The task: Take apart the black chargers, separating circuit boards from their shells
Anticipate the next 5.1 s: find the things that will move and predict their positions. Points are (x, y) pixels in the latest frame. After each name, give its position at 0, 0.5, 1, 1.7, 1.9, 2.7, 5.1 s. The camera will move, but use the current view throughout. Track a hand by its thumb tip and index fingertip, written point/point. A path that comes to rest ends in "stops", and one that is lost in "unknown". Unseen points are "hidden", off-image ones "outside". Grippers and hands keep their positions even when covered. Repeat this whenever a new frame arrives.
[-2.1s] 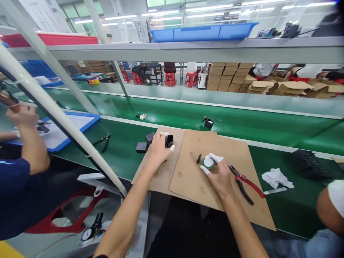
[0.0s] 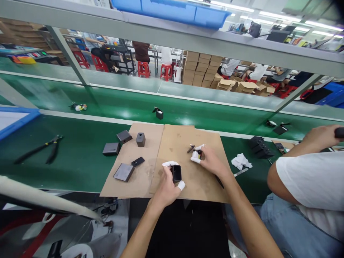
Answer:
black charger shell: (176, 173) (185, 193) (196, 207) (196, 208) (195, 207) (195, 205) (199, 184)
green circuit board with plug cap: (197, 154) (216, 190) (219, 217) (210, 210) (208, 209) (205, 207) (206, 175)
left hand: (179, 181)/(176, 167) (196, 206)/(183, 178) (209, 223)/(198, 189) (214, 226)/(204, 191) (211, 222)/(204, 190) (211, 219)/(204, 192) (203, 197)/(189, 177)
right hand: (193, 158)/(195, 153) (225, 204)/(215, 172) (232, 257)/(228, 200) (211, 237)/(219, 201) (209, 235)/(216, 202) (206, 230)/(212, 201) (225, 189)/(215, 177)

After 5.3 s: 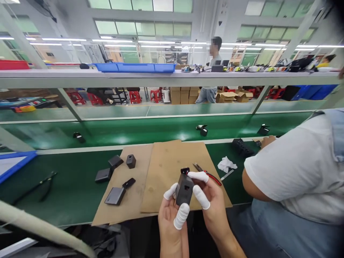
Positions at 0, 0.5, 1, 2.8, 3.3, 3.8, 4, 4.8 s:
black charger shell: (184, 191) (183, 192) (175, 184) hidden (178, 187) (174, 186) (174, 183) (176, 179)
green circuit board with plug cap: (185, 179) (182, 180) (171, 176) hidden (177, 181) (173, 180) (176, 177) (176, 173)
green circuit board with plug cap: hidden hidden hidden (113, 181) (159, 186) (161, 185) stops
green circuit board with plug cap: (200, 128) (200, 128) (200, 128) (200, 128) (200, 128) (200, 128) (200, 128) (154, 120)
left hand: (181, 203)/(172, 187) (185, 203)/(172, 187) (181, 194)/(165, 182) (122, 173)/(120, 174) (160, 187)/(158, 184) (153, 185)/(151, 181) (144, 175)/(144, 174) (160, 116)/(157, 115)

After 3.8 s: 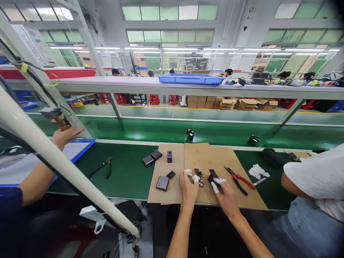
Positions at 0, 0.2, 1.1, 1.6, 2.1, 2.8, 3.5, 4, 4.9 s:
black charger shell: (214, 181) (214, 179) (216, 175) (217, 173) (217, 175) (216, 176) (215, 178) (216, 179) (225, 174)
green circuit board with plug cap: (213, 176) (215, 173) (215, 170) (215, 169) (215, 172) (214, 172) (213, 175) (213, 176) (222, 167)
green circuit board with plug cap: (190, 132) (190, 132) (183, 129) (197, 136) (190, 158) (189, 164) stops
left hand: (193, 178)/(192, 174) (189, 168)/(187, 167) (190, 119)/(187, 118) (203, 137)/(199, 133) (196, 160)/(191, 153) (186, 159)/(185, 153) (188, 158)/(188, 154) stops

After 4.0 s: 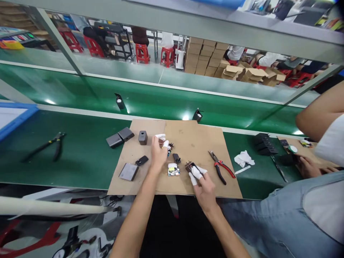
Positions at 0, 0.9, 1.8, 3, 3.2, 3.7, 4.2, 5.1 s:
black charger shell: (193, 171) (204, 171) (188, 192) (193, 203) (188, 199) (128, 176) (118, 166) (119, 162)
green circuit board with plug cap: (191, 168) (202, 160) (193, 192) (201, 200) (196, 196) (125, 170) (114, 161) (116, 153)
left hand: (166, 142)/(165, 136) (166, 140)/(165, 135) (194, 202)/(186, 181) (202, 214)/(197, 196) (198, 207)/(195, 191) (141, 180)/(125, 175) (119, 166)/(112, 165) (150, 139)/(142, 134)
right hand: (193, 177)/(191, 169) (210, 169)/(203, 164) (192, 207)/(196, 191) (204, 217)/(204, 203) (198, 213)/(198, 197) (160, 201)/(157, 193) (160, 191)/(158, 190) (171, 175)/(178, 170)

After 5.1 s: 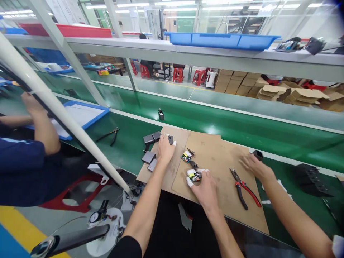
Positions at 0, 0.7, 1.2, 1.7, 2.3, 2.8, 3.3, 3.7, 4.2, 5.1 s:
black charger shell: (170, 140) (208, 197) (208, 205) (204, 217) (207, 220) (207, 219) (206, 218) (208, 221) stops
green circuit board with plug cap: (193, 176) (233, 200) (238, 212) (241, 229) (222, 229) (219, 227) (218, 227) (227, 228) (223, 230) (220, 229)
left hand: (176, 142)/(171, 136) (217, 200)/(209, 189) (216, 211)/(206, 199) (197, 211)/(209, 202) (207, 221)/(215, 208) (205, 221)/(217, 206) stops
right hand: (189, 177)/(196, 174) (231, 213)/(233, 186) (243, 229)/(242, 194) (251, 257)/(247, 208) (223, 257)/(228, 213) (219, 254)/(224, 212) (217, 251)/(225, 213) (227, 256)/(232, 211) outside/(229, 216) (220, 257)/(228, 214)

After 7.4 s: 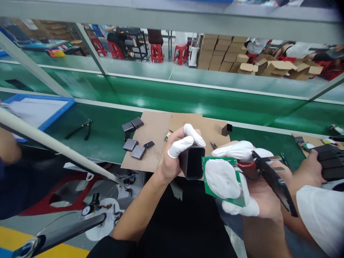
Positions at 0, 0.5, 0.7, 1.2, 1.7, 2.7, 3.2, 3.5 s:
black charger shell: (193, 163) (192, 183) (191, 183) (193, 180) (190, 177) (189, 180) (187, 187) (188, 185)
green circuit board with plug cap: (222, 179) (216, 200) (213, 198) (210, 186) (204, 183) (198, 182) (199, 187) (199, 190)
left hand: (195, 138)/(198, 148) (200, 155)/(203, 162) (200, 153)/(203, 162) (201, 145)/(202, 163) (193, 145)/(196, 162) (191, 147)/(193, 166) (190, 152)/(193, 172) (191, 151)/(194, 170)
right hand: (213, 210)/(226, 159) (210, 218)/(243, 188) (211, 216)/(242, 193) (208, 203)/(229, 172) (200, 202)/(217, 168) (195, 200)/(207, 171) unknown

